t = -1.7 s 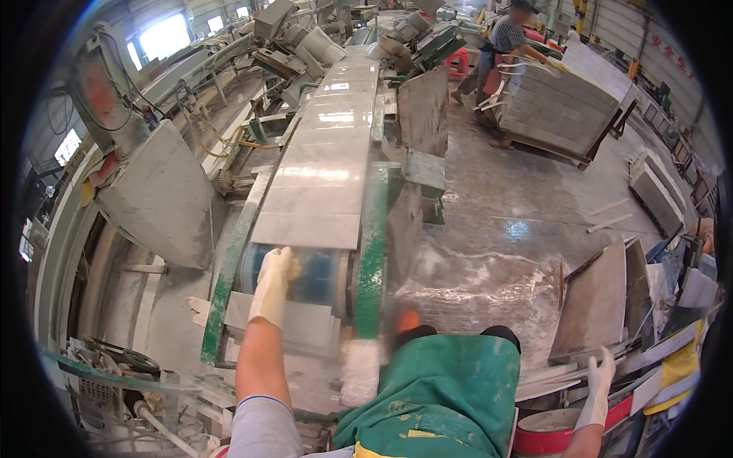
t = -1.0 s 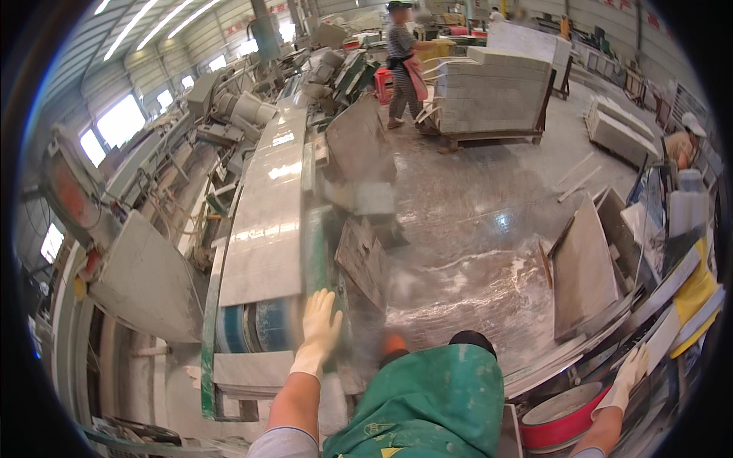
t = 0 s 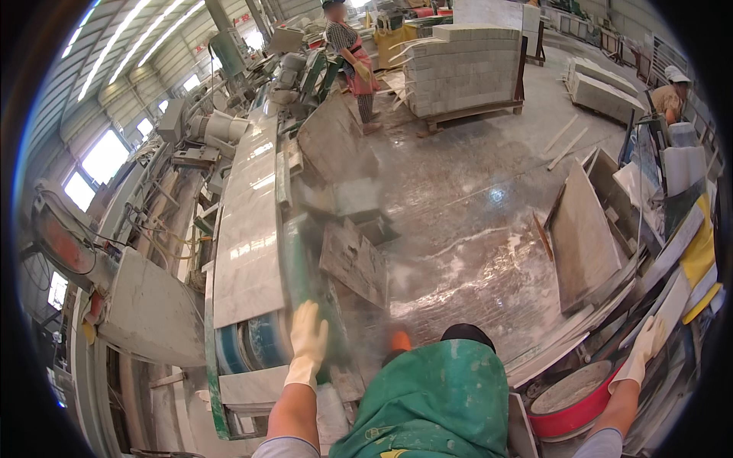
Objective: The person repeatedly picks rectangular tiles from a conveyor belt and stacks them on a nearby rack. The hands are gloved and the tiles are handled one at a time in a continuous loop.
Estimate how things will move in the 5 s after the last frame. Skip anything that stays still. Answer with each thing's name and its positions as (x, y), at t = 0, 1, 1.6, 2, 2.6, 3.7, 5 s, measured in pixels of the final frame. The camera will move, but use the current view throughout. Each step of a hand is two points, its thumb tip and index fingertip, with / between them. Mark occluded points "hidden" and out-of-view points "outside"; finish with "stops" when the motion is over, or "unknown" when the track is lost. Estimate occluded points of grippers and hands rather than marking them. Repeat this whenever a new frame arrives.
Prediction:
white marble tile: (249, 303) (249, 303) (249, 303) (249, 303) (250, 302) (253, 290) (241, 283)
white marble tile: (668, 311) (668, 311) (668, 311) (668, 311) (668, 311) (655, 335) (442, 232)
left hand: (323, 322)/(315, 305) (325, 321)/(316, 304) (327, 320)/(318, 304) (258, 308)/(271, 310) (255, 306)/(268, 312) (266, 289)/(280, 295) (351, 291)/(366, 283)
right hand: (652, 317)/(661, 314) (643, 325)/(653, 319) (641, 330)/(650, 323) (640, 334)/(649, 328) (642, 339)/(652, 333) (633, 336)/(648, 339) (490, 286)/(494, 244)

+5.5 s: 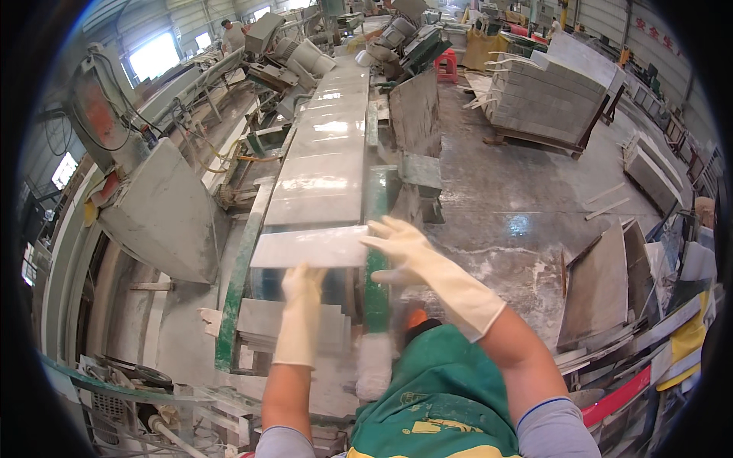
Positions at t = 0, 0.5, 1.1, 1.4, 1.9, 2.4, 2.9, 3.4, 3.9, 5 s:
white marble tile: (309, 247) (309, 236) (308, 234) (309, 235) (310, 232) (314, 220) stops
pale gray marble tile: (281, 321) (281, 321) (281, 321) (281, 321) (281, 321) (281, 321) (286, 327) (289, 340) (264, 308) (298, 253)
left hand: (304, 259)/(300, 252) (310, 245)/(306, 240) (305, 245)/(300, 240) (308, 243)/(304, 236) (313, 240)/(319, 251) (281, 262)/(288, 262) (292, 354)/(293, 350) (284, 363)/(283, 361) (262, 317)/(279, 314) (299, 253)/(300, 255)
right hand: (378, 275)/(364, 238) (546, 288)/(552, 268) (553, 311)/(558, 294) (547, 305)/(551, 289) (529, 287)/(530, 271) (339, 345)/(327, 307) (332, 339)/(322, 320) (327, 360)/(322, 354) (343, 309)/(334, 289) (564, 327)/(566, 316)

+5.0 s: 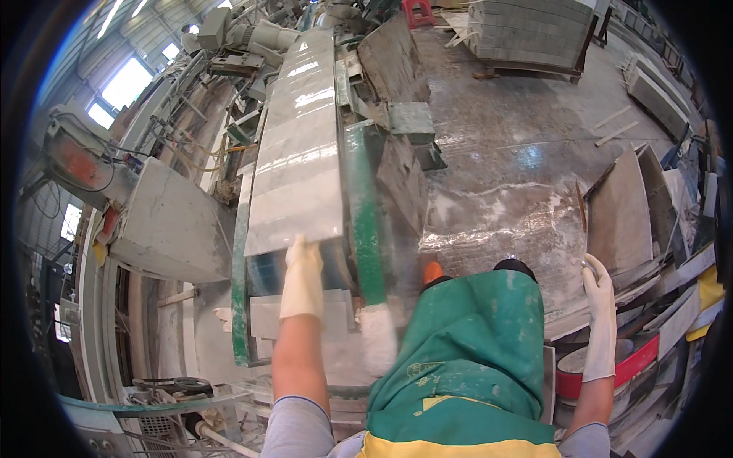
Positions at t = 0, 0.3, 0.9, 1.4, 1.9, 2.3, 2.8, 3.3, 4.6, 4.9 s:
pale gray marble tile: (294, 232) (292, 232) (295, 229) (298, 218) stops
gray-veined marble tile: (678, 321) (678, 321) (678, 321) (678, 321) (678, 321) (678, 321) (678, 321) (678, 321) (675, 333) (654, 209)
left hand: (295, 232)/(298, 233) (296, 231)/(303, 234) (299, 239)/(299, 260) (389, 234)/(388, 216) (386, 238)/(383, 218) (386, 238)/(384, 218) (386, 237)/(384, 219) (383, 236)/(381, 219) (380, 236)/(376, 216) (382, 208)/(380, 199)
right hand: (585, 271)/(586, 257) (587, 280)/(588, 267) (601, 279)/(604, 266) (660, 319)/(669, 323) (655, 327)/(665, 331) (653, 330)/(663, 333) (650, 333)/(660, 334) (643, 336)/(656, 338) (664, 327)/(671, 333) (625, 239)/(645, 231)

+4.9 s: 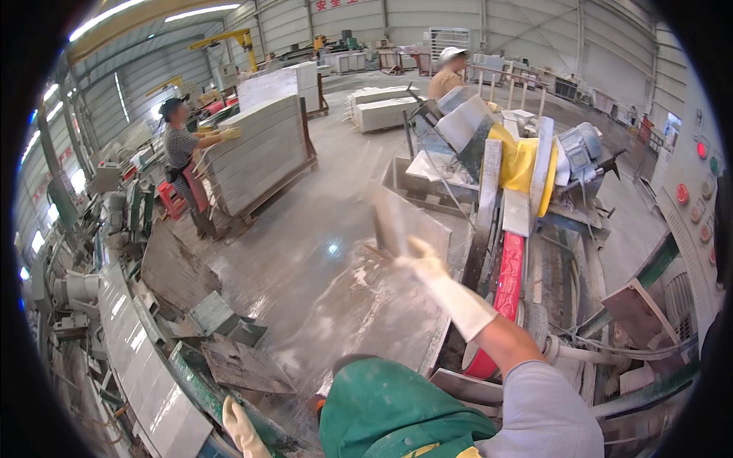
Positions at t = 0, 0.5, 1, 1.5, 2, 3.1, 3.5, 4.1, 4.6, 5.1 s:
gray-veined marble tile: (391, 226) (188, 425) outside outside outside hidden hidden hidden hidden (193, 445)
left hand: (233, 402)/(228, 396) (212, 418)/(205, 413) outside outside outside (245, 421)/(228, 412) (245, 422)/(230, 414) stops
right hand: (397, 264)/(411, 235) (245, 411)/(210, 403) (378, 285)/(370, 268) (472, 263)/(470, 250) (481, 259)/(478, 244) (501, 244)/(513, 237) (498, 250)/(510, 239) (497, 255)/(509, 244) (497, 260)/(509, 247) (499, 263)/(511, 251)

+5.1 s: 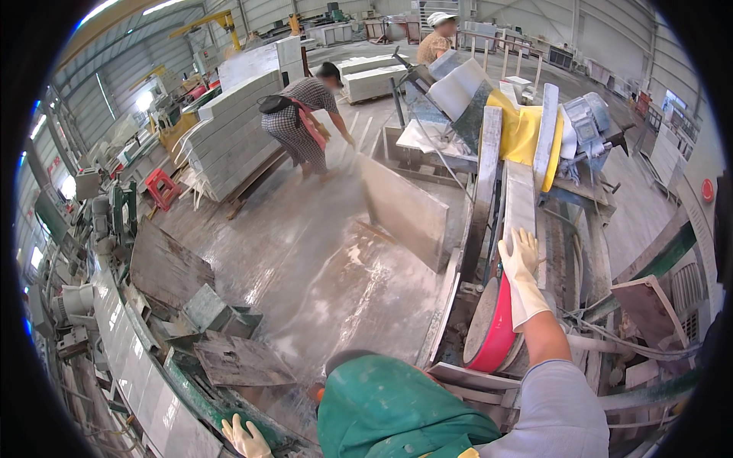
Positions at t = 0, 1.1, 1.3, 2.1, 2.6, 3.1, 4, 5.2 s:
light marble tile: (520, 222) (520, 222) (520, 222) (523, 223) (302, 253) (200, 456) outside outside
left hand: (248, 424)/(234, 416) (254, 422)/(240, 415) (254, 421)/(241, 414) (257, 417)/(247, 411) (225, 404)/(225, 396) outside/(203, 453) outside (219, 447)/(212, 444)
right hand: (502, 243)/(514, 229) (503, 253)/(516, 236) (504, 257)/(516, 238) (517, 228)/(525, 215) (343, 274)/(338, 238) (228, 440)/(196, 437) (387, 270)/(381, 253) (486, 222)/(489, 205)

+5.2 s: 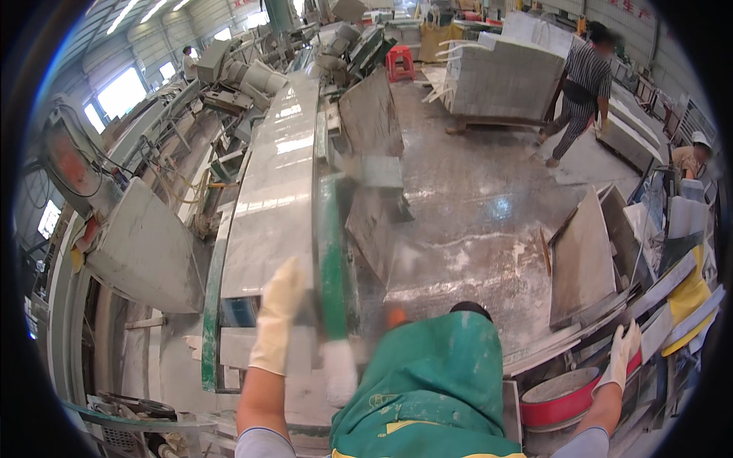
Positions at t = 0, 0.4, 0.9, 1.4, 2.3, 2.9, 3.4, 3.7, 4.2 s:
left hand: (301, 272)/(297, 264) (352, 280)/(349, 259) (342, 281)/(339, 260) stops
right hand: (621, 328)/(632, 320) (631, 348)/(638, 347) (640, 347)/(645, 352) (641, 343)/(644, 349) (636, 348)/(645, 348) (632, 352)/(642, 351) (629, 352)/(639, 351) (627, 354)/(638, 352) (622, 359)/(635, 356)

